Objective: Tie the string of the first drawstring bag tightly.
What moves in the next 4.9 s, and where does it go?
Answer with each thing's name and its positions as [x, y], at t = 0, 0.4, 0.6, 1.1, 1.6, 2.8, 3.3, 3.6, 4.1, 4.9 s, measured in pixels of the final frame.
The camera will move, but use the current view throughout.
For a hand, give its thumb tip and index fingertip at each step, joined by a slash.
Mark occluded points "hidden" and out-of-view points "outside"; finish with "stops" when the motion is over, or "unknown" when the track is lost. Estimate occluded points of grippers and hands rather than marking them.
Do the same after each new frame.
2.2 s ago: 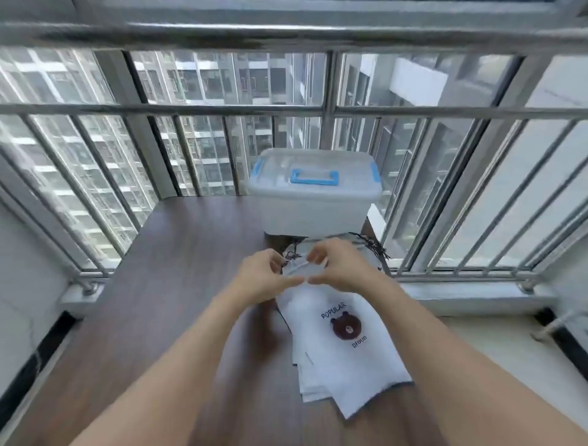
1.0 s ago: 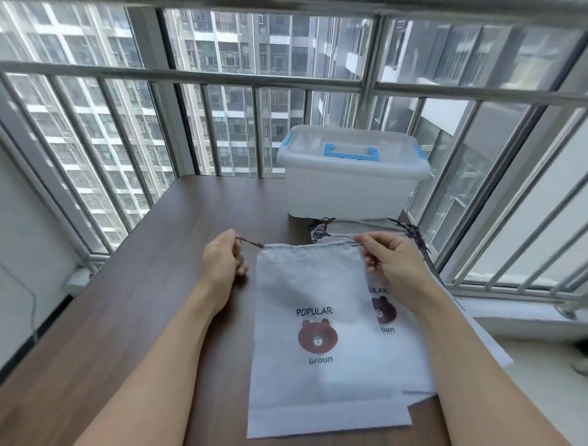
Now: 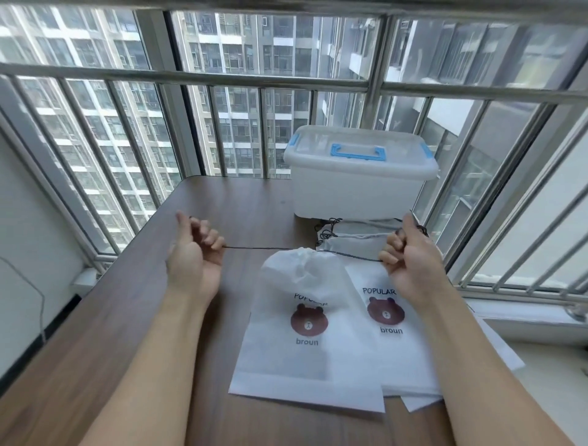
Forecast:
white drawstring bag with brown bear print: [310, 326] [309, 327] [324, 346] [322, 352] [329, 362] [329, 361] [318, 362] [319, 361] [322, 354] [309, 346]
left hand: [183, 211]/[197, 222] [299, 249]/[296, 206] [270, 233]/[251, 210] [303, 247]/[311, 236] [314, 244]/[325, 252] [302, 251]/[303, 242] [307, 255]/[306, 246] [299, 249]/[300, 240] [299, 248]/[301, 239] [205, 226]/[232, 227]
right hand: [400, 215]/[403, 235] [312, 271]/[312, 249] [319, 276]/[320, 262] [328, 246]/[315, 229] [330, 246]/[314, 218] [312, 269]/[310, 280] [309, 266]/[318, 245] [322, 254]/[316, 247] [326, 253]/[315, 243] [375, 242]/[366, 229]

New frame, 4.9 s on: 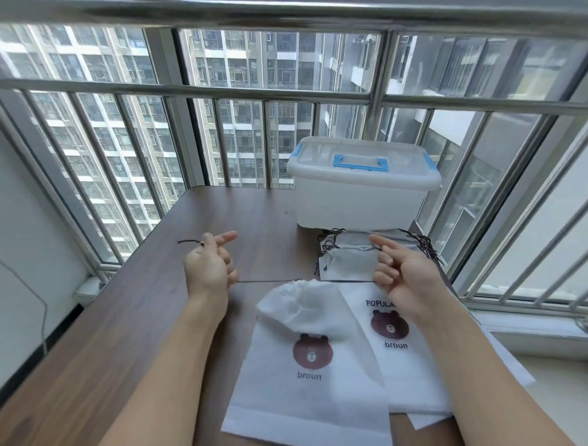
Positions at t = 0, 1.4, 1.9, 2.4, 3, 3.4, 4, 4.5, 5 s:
white drawstring bag with brown bear print: [311, 359] [321, 359] [318, 375] [320, 377] [324, 377] [326, 378] [336, 378] [329, 375] [326, 373]
left hand: [208, 236]/[235, 237] [304, 257]/[318, 265] [314, 270]/[322, 286] [319, 276]/[331, 276] [319, 278]/[326, 286] [321, 278]/[325, 276] [329, 288]/[329, 279] [300, 258]/[318, 278] [299, 253]/[321, 273]
right hand: [378, 252]/[369, 239] [334, 264]/[326, 273] [319, 272]/[318, 261] [337, 261]/[336, 265] [336, 260]/[341, 271] [340, 261]/[342, 271] [337, 255]/[333, 255] [323, 270]/[320, 274] [314, 278]/[315, 288]

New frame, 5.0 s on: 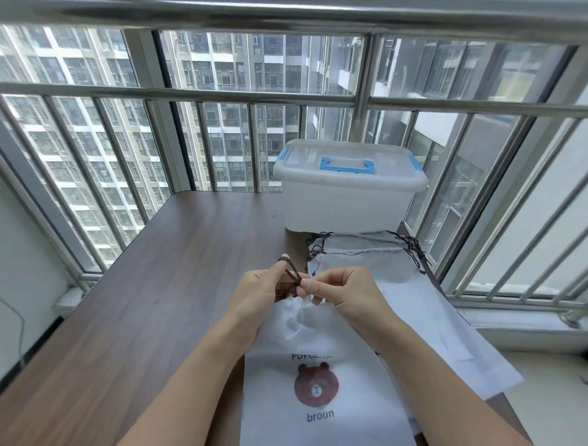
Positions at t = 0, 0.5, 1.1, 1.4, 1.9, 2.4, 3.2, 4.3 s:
white drawstring bag with brown bear print: [317, 382] [314, 375] [321, 368] [321, 369] [310, 375] [311, 383] [311, 382] [321, 377]
left hand: [287, 258]/[310, 279] [294, 270]/[298, 274] [298, 274]/[300, 271] [302, 277]/[303, 273] [303, 284]/[307, 278] [310, 288]/[312, 278] [307, 284]/[311, 280] [301, 277]/[308, 273]
right hand: [303, 283]/[304, 294] [310, 288]/[300, 280] [300, 283]/[302, 286] [298, 288]/[306, 291] [303, 287]/[311, 276] [312, 298]/[304, 275] [318, 288]/[313, 281] [301, 283]/[314, 277]

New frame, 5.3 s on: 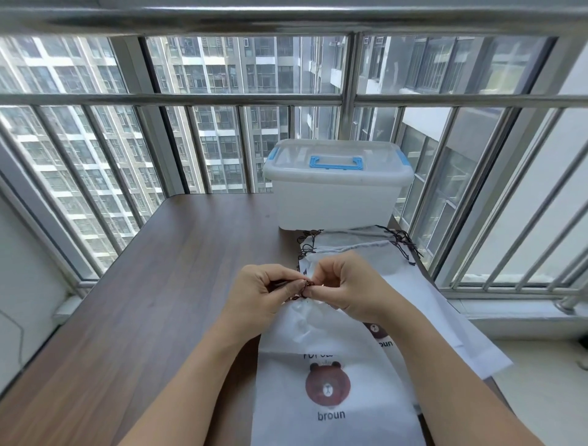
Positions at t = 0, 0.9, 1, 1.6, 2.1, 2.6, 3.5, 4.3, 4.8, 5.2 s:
white drawstring bag with brown bear print: [327, 382] [313, 389] [318, 385] [329, 371] [305, 380] [321, 371] [311, 368] [308, 364] [320, 367] [296, 365]
left hand: [301, 285]/[308, 281] [305, 288]/[310, 280] [303, 286]/[308, 278] [301, 281]/[302, 271] [303, 283]/[305, 275] [296, 275]/[294, 261] [298, 273]/[300, 271] [296, 272]/[301, 276] [307, 275]/[308, 281] [285, 265]/[288, 269]
right hand: [304, 291]/[316, 293] [315, 293]/[323, 296] [313, 290]/[319, 291] [315, 260]/[304, 263] [296, 282]/[300, 291] [309, 262]/[309, 275] stops

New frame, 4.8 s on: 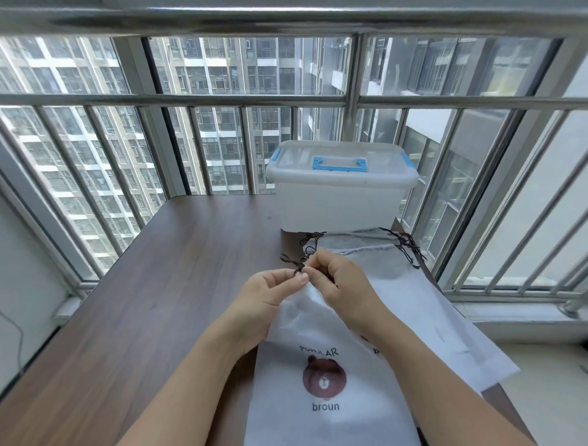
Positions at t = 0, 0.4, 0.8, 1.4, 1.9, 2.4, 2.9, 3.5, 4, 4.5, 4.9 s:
white drawstring bag with brown bear print: [324, 372] [300, 370] [300, 372] [299, 374] [299, 372] [298, 372] [322, 387] [328, 380] [327, 376] [329, 371] [327, 378]
left hand: [311, 279]/[312, 284] [289, 268]/[292, 272] [291, 274]/[284, 261] [322, 287]/[307, 262] [294, 270]/[307, 266] [290, 268]/[303, 264] [306, 288]/[307, 288] [305, 282]/[298, 277] [302, 278]/[306, 284] [296, 276]/[296, 261] [300, 281]/[293, 261]

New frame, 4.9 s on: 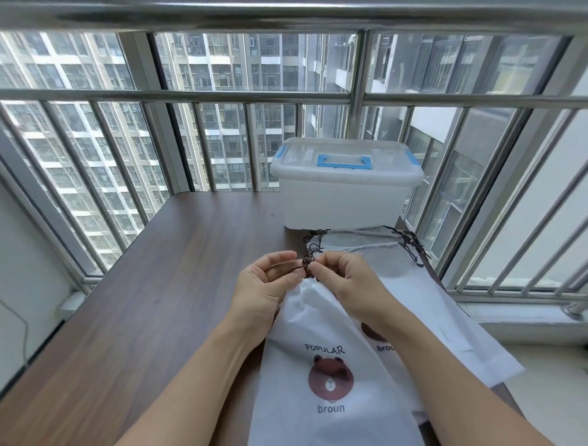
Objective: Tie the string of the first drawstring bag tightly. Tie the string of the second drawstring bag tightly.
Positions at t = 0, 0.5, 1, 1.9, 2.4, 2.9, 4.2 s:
white drawstring bag with brown bear print: [330, 373] [314, 383] [328, 366] [295, 340] [215, 277] [199, 280] [199, 280]
white drawstring bag with brown bear print: [380, 323] [380, 323] [380, 323] [380, 323] [376, 324] [306, 333] [302, 351]
left hand: [304, 277]/[297, 257] [305, 281]/[310, 263] [289, 258]/[293, 260] [302, 282]/[282, 251] [224, 236]/[185, 206] [308, 259]/[303, 245] [203, 235]/[205, 247]
right hand: [309, 265]/[309, 278] [313, 269]/[308, 281] [321, 263]/[317, 272] [312, 267]/[309, 258] [348, 256]/[343, 249] [316, 241]/[320, 232] [388, 222]/[399, 249]

